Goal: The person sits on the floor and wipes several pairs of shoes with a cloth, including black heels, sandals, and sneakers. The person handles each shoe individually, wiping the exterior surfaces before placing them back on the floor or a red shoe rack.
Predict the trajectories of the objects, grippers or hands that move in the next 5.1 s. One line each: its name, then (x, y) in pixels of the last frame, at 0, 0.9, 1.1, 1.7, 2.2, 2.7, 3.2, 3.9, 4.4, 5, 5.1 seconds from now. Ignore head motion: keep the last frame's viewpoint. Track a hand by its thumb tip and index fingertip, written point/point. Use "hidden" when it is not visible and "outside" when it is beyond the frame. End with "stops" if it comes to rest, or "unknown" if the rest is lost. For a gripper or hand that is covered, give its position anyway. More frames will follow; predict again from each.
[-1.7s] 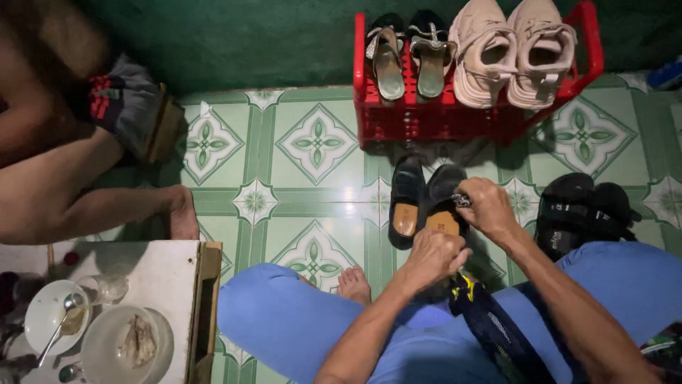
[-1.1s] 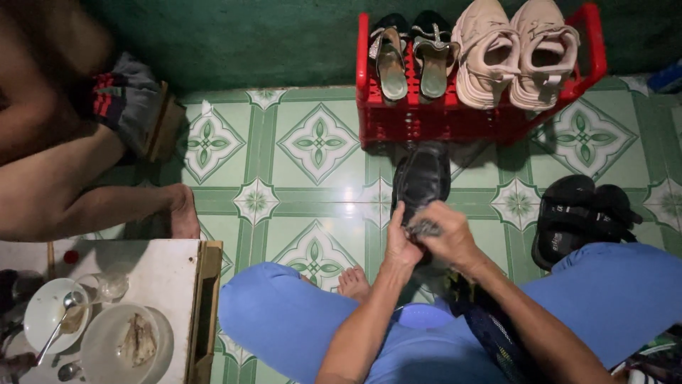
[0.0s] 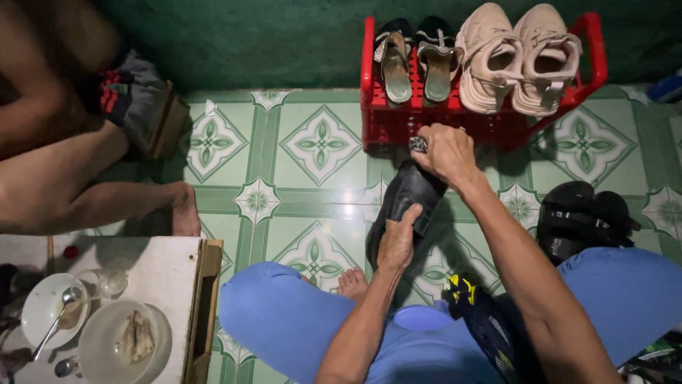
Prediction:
black leather loafer: (413, 203) (430, 215) (434, 220) (428, 215) (432, 213) (415, 221) (409, 216) (428, 226) (416, 219) (419, 215) (424, 221)
black-and-white patterned cloth: (419, 144) (422, 212) (422, 189) (459, 189) (407, 206) (439, 184) (459, 183) (383, 219) (404, 217) (428, 196) (421, 197)
left hand: (412, 205)/(405, 206) (375, 204)/(420, 205) (393, 202)/(432, 198) (411, 195)/(439, 193) (437, 231)/(436, 236) (437, 247)/(430, 252) (428, 221)/(418, 227) (447, 265)/(437, 270) (431, 244)/(424, 250) (431, 226)/(425, 219) (417, 215)/(419, 202)
right hand: (413, 154)/(420, 139) (409, 252)/(397, 222) (408, 209)/(406, 190) (460, 208)/(453, 190) (399, 230)/(395, 212) (424, 201)/(419, 188) (457, 188)/(470, 172) (380, 232)/(365, 206) (400, 231)/(385, 211) (422, 190)/(415, 180) (423, 194)/(417, 174)

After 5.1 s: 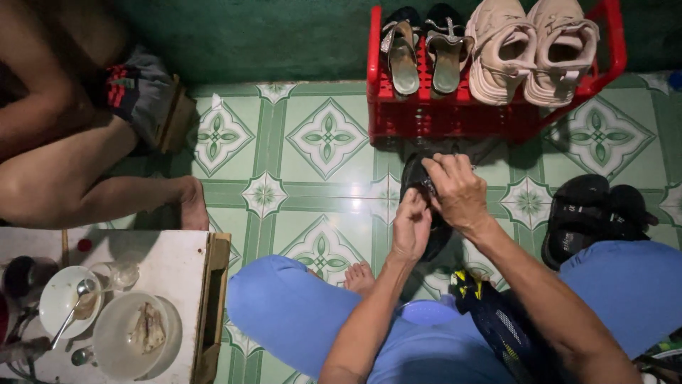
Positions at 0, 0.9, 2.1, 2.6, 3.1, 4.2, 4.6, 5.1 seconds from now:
black leather loafer: (430, 210) (434, 211) (430, 228) (429, 235) (437, 230) (437, 199) (441, 171) (417, 174)
black-and-white patterned cloth: (428, 186) (418, 167) (456, 203) (454, 218) (475, 209) (456, 164) (477, 154) (431, 192)
left hand: (424, 204)/(426, 191) (429, 197)/(431, 196) (415, 212)/(411, 216) (412, 205)/(413, 217) (420, 218)/(419, 217) (481, 251)/(453, 259) (443, 217)/(438, 216) (395, 184)/(418, 175)
right hand: (430, 183)/(425, 162) (411, 171)/(426, 180) (420, 178)/(409, 176) (419, 184)/(422, 151) (454, 172)/(462, 179) (438, 168)/(439, 158) (459, 167)/(465, 145) (418, 191)/(432, 163)

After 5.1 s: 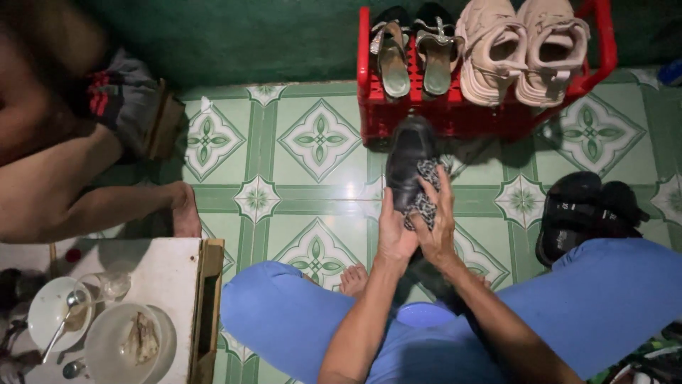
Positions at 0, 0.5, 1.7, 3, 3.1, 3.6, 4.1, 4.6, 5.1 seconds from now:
black leather loafer: (411, 176) (422, 201) (433, 196) (430, 223) (436, 221) (430, 170) (414, 160) (393, 136) (378, 142)
black-and-white patterned cloth: (425, 194) (447, 144) (417, 182) (405, 211) (418, 203) (431, 204) (425, 217) (422, 157) (417, 163)
left hand: (390, 186)/(413, 176) (420, 204)/(413, 217) (375, 192)/(419, 186) (446, 233)/(437, 240) (448, 228)/(436, 233) (400, 182)/(418, 181) (397, 170)/(405, 165) (373, 188)/(376, 186) (377, 198)/(381, 195)
right hand: (413, 193)/(426, 165) (430, 148)/(451, 139) (402, 232)/(390, 199) (399, 216)/(398, 208) (415, 201)/(416, 195) (423, 221)/(424, 203) (418, 217)/(422, 210) (416, 164)/(416, 163) (404, 150)/(403, 148)

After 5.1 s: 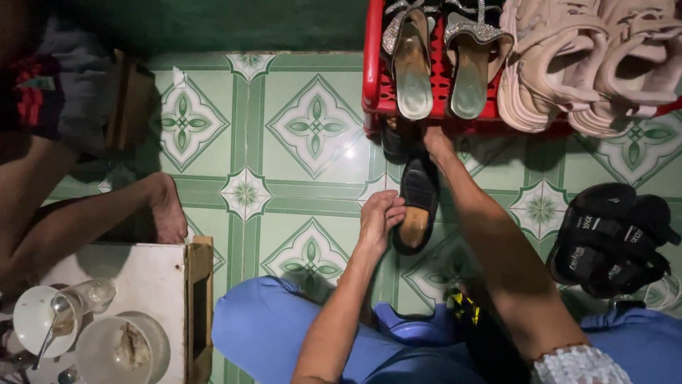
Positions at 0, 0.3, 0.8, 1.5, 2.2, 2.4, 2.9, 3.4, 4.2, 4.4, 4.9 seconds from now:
black leather loafer: (417, 203) (417, 203) (417, 203) (417, 238) (417, 280) (418, 284) (424, 298) (416, 265) (443, 314) (455, 344) (431, 316)
black-and-white patterned cloth: (440, 156) (436, 160) (430, 166) (426, 205) (454, 189) (418, 205) (425, 177) (413, 233) (426, 209) (459, 141) (420, 236)
left hand: (391, 199)/(396, 194) (395, 200)/(399, 195) (392, 204)/(396, 200) (413, 210)/(418, 216) (413, 210)/(408, 211) (409, 207)/(401, 211) (409, 207)/(411, 214) (389, 197)/(412, 189) (387, 198)/(417, 183) (432, 220)/(437, 205) (389, 201)/(425, 191)
right hand: (424, 129)/(422, 125) (419, 129)/(420, 137) (422, 156)/(434, 156) (426, 218)/(439, 206) (443, 190)/(457, 181) (412, 228)/(415, 201) (421, 196)/(425, 173) (413, 264)/(412, 221) (438, 224)/(428, 200) (457, 141)/(462, 124) (415, 242)/(417, 220)

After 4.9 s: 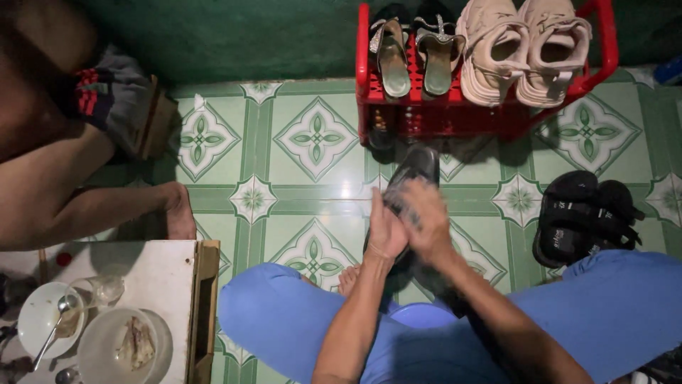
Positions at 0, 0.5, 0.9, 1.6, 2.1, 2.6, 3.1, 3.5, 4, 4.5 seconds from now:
black leather loafer: (407, 194) (402, 200) (417, 205) (402, 204) (423, 204) (409, 208) (401, 208) (409, 199) (413, 216) (409, 201)
black-and-white patterned cloth: (404, 207) (400, 154) (445, 156) (418, 168) (386, 192) (413, 176) (404, 190) (474, 172) (394, 196) (411, 173)
left hand: (376, 184)/(406, 177) (363, 183)/(406, 173) (416, 201)/(415, 196) (413, 196)/(409, 190) (389, 189)/(423, 179) (427, 219)/(424, 217) (425, 226)/(422, 218) (417, 210)/(412, 219) (438, 252)/(430, 252) (436, 223)/(426, 212)
right hand: (401, 212)/(400, 193) (399, 185)/(405, 162) (448, 166)/(450, 154) (420, 193)/(420, 170) (391, 204)/(399, 190) (409, 193)/(412, 183) (411, 202)/(409, 185) (463, 186)/(479, 168) (394, 234)/(388, 196) (414, 201)/(408, 170)

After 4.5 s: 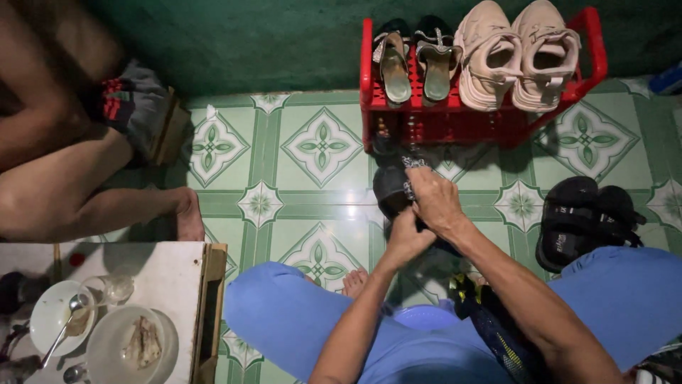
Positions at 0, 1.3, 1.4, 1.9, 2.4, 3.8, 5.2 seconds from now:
black leather loafer: (410, 205) (395, 214) (397, 220) (391, 213) (399, 218) (415, 178) (419, 204)
black-and-white patterned cloth: (412, 178) (398, 204) (391, 184) (391, 191) (385, 209) (432, 194) (430, 140)
left hand: (437, 226)/(428, 216) (381, 185)/(388, 189) (388, 185)/(391, 188) (352, 184)/(384, 179) (405, 206)/(400, 208) (414, 220)/(376, 195) (392, 220)/(400, 218)
right hand: (415, 206)/(409, 175) (386, 200)/(391, 185) (378, 177)/(380, 172) (386, 234)/(374, 212) (369, 195)/(381, 196) (433, 180)/(438, 149) (401, 153)/(404, 147)

